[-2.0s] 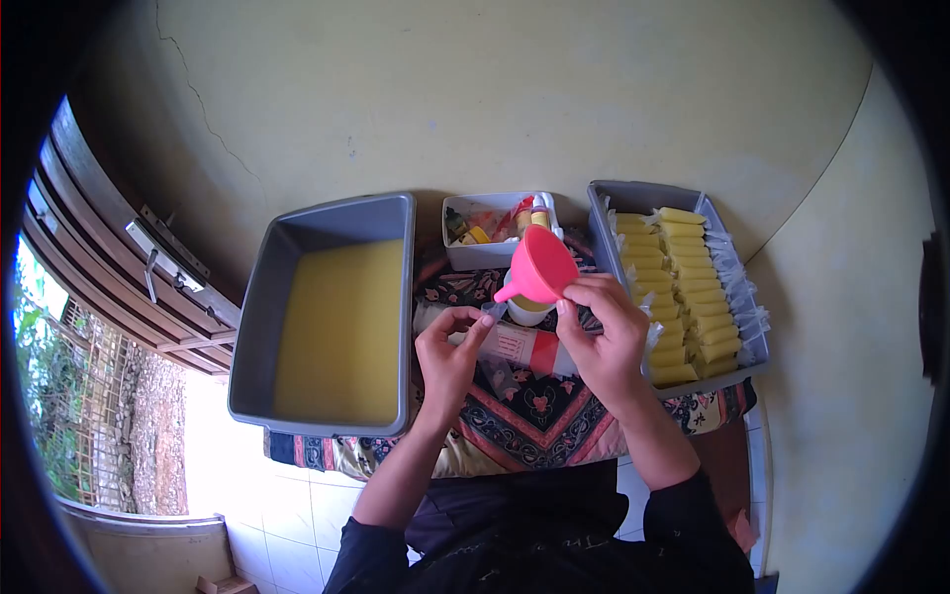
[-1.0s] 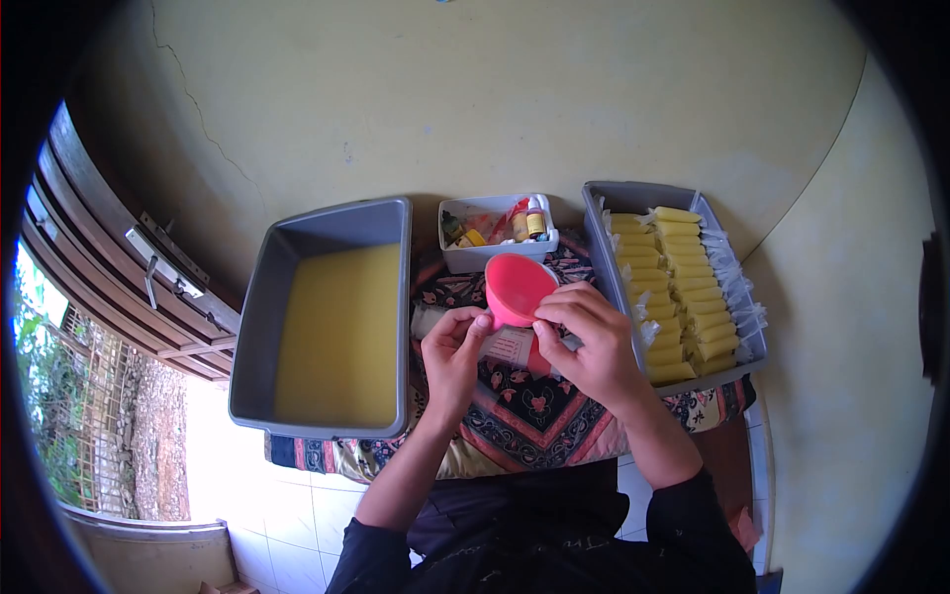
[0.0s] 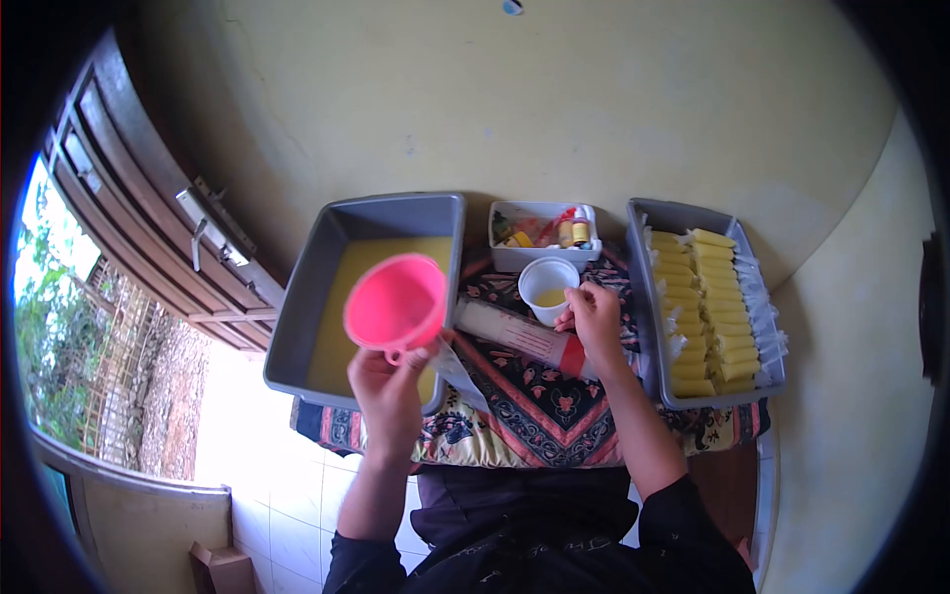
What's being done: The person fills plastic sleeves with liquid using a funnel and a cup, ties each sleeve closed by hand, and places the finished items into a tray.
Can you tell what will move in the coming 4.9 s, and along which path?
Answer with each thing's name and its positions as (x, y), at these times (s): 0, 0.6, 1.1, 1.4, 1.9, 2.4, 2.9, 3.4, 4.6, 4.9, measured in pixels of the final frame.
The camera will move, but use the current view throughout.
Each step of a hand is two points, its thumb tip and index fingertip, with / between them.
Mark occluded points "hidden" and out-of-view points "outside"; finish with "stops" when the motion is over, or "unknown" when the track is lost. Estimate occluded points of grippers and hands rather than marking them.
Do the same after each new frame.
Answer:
pink funnel: (396, 304) (223, 228) (348, 276) (375, 280) (377, 277) (376, 274) (377, 276) (376, 279) (408, 183) (467, 212)
translucent plastic cup: (549, 290) (375, 214) (369, 200) (362, 192) (351, 201) (349, 197) (344, 196) (337, 190) (563, 170) (560, 242)
clear plastic sleeve: (460, 379) (298, 306) (365, 353) (384, 359) (385, 357) (384, 349) (386, 347) (388, 341) (447, 310) (501, 328)
left hand: (425, 341)/(419, 329) (243, 253)/(246, 240) (349, 304)/(349, 293) (374, 313)/(370, 295) (375, 307)/(370, 290) (374, 302)/(368, 290) (376, 304)/(368, 288) (378, 306)/(369, 287) (428, 237)/(421, 215) (487, 263)/(480, 241)
right hand: (568, 284)/(565, 300) (409, 208)/(420, 234) (397, 196)/(409, 219) (391, 189)/(406, 213) (381, 202)/(401, 223) (380, 206)/(402, 224) (380, 214)/(398, 228) (380, 225)/(394, 227) (593, 204)/(584, 240) (577, 257)/(572, 284)

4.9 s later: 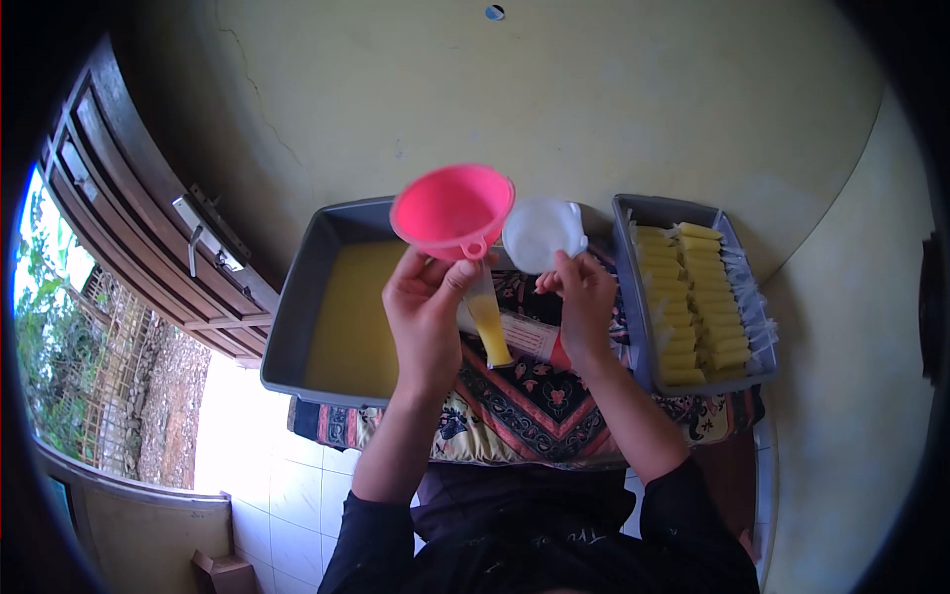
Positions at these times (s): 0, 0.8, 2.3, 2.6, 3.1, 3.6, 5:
pink funnel: (453, 209) (502, 269) (541, 278) stops
translucent plastic cup: (543, 236) (547, 284) (539, 285) stops
clear plastic sleeve: (487, 316) (503, 334) (547, 336) (562, 346) (560, 336) (561, 335) (567, 315)
left hand: (472, 254)/(465, 235) (506, 298)/(500, 280) (535, 316)/(546, 312) (552, 328)/(562, 329) (552, 322)/(560, 328) (551, 323)/(559, 328) (555, 293)/(566, 288)
right hand: (561, 249)/(557, 275) (554, 272)/(568, 261) (556, 296)/(555, 298) (566, 291)/(566, 298) (557, 288)/(562, 296) (559, 288)/(564, 298) (581, 255)/(578, 259)

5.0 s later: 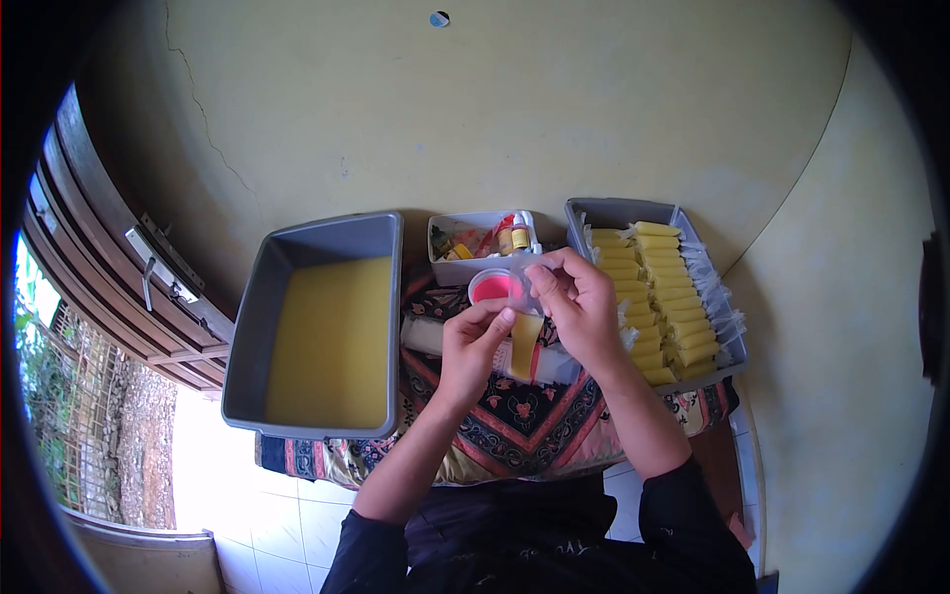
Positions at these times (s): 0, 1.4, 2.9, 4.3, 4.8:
clear plastic sleeve: (524, 330) (511, 343) (530, 358) (509, 349) (512, 336)
left hand: (509, 307)/(521, 302) (503, 327)/(513, 327) (532, 355)/(540, 372) (500, 352)/(499, 353) (518, 346)/(518, 337)
right hand: (534, 267)/(531, 271) (518, 303)/(521, 310) (547, 299)/(547, 309) (529, 324)/(540, 344) (521, 320)/(516, 333)

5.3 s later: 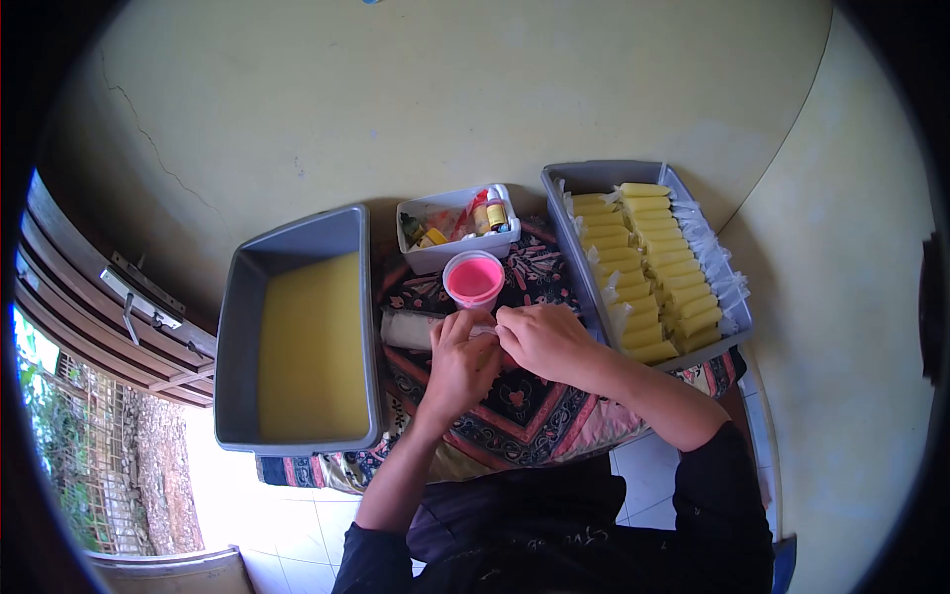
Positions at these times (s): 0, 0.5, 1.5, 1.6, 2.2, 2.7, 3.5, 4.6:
clear plastic sleeve: (487, 333) (482, 336) (490, 354) (488, 363) (487, 337) (488, 324) (486, 347) (483, 354)
left hand: (496, 348)/(498, 337) (493, 349)/(491, 339) (496, 339)/(496, 338) (491, 332)/(495, 335) (489, 333)/(487, 332) (495, 331)/(488, 322) (482, 344)/(482, 333) (484, 358)/(472, 353)
right hand: (502, 325)/(514, 325) (493, 331)/(503, 343) (504, 343)/(509, 340) (504, 337)/(509, 332) (504, 335)/(496, 324) (498, 320)/(495, 307) (490, 335)/(495, 341) (488, 344)/(493, 347)

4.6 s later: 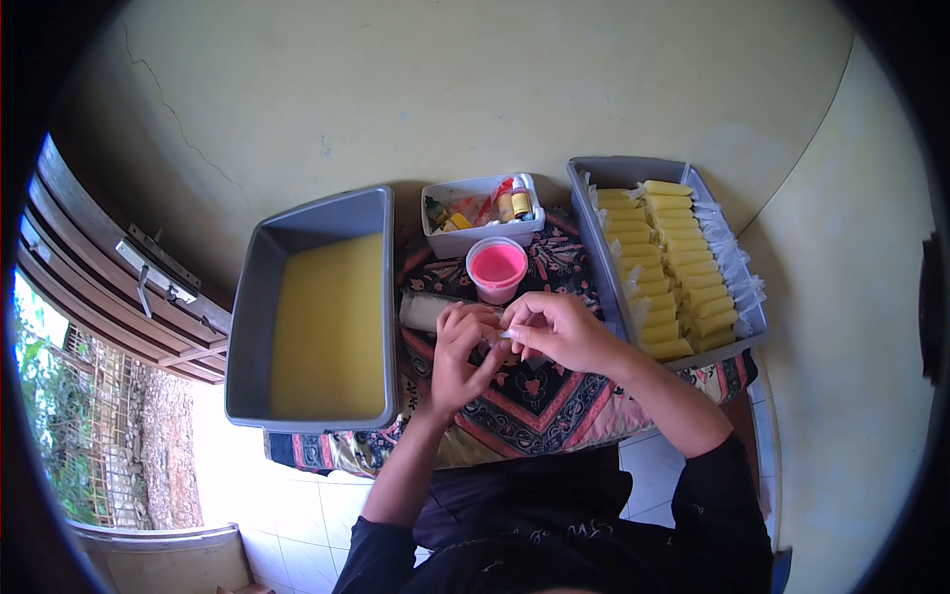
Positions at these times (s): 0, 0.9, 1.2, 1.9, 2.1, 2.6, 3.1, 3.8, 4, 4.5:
clear plastic sleeve: (505, 339) (529, 339) (536, 358) (529, 372) (524, 361) (520, 358) (533, 358) stops
left hand: (505, 343)/(493, 337) (531, 347)/(520, 335) (529, 353)/(517, 342) (517, 357)/(503, 345) (512, 349)/(502, 344) (520, 338)/(514, 338) (527, 356)/(528, 347) (535, 363)/(532, 353) (533, 363)/(531, 353) (532, 362)/(530, 346)
right hand: (511, 328)/(515, 331) (537, 313)/(535, 325) (551, 318)/(551, 331) (538, 327)/(539, 334) (533, 328)/(534, 336) (542, 330)/(539, 335) (542, 331)/(543, 339) (535, 330)/(541, 341) (534, 330)/(541, 341) (547, 314)/(550, 326)

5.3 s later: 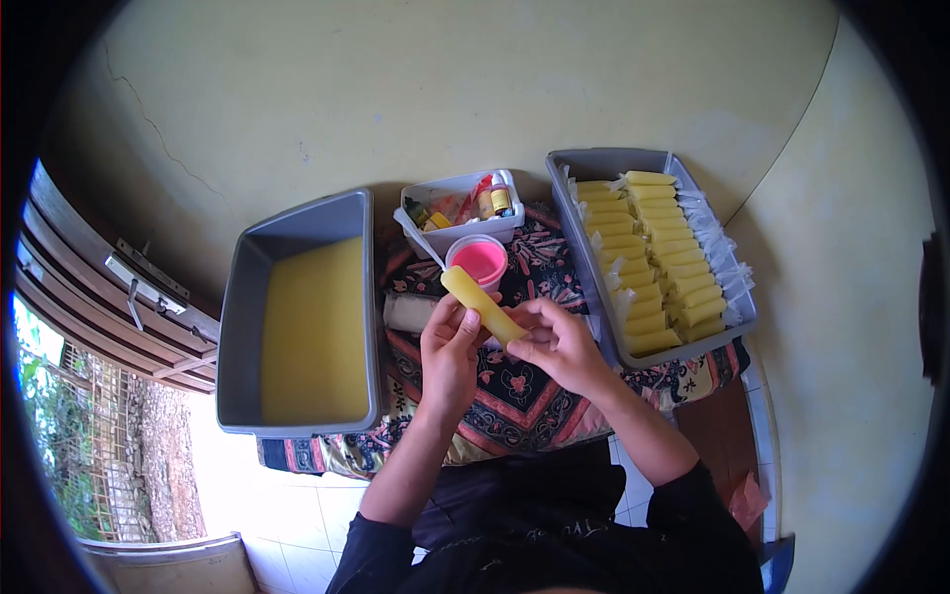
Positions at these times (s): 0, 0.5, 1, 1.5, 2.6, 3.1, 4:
clear plastic sleeve: (481, 303) (513, 293) (635, 306) (718, 303) (718, 319) stops
left hand: (473, 305)/(481, 282) (497, 291)/(505, 269) (624, 300)/(630, 292) (696, 321)/(709, 281) (690, 330)/(693, 331) (683, 333)/(692, 331) (674, 331)/(686, 324)
right hand: (511, 342)/(512, 312) (548, 339)/(547, 319) (642, 299)/(650, 270) (728, 276)/(728, 273) (731, 303)/(734, 304) stops

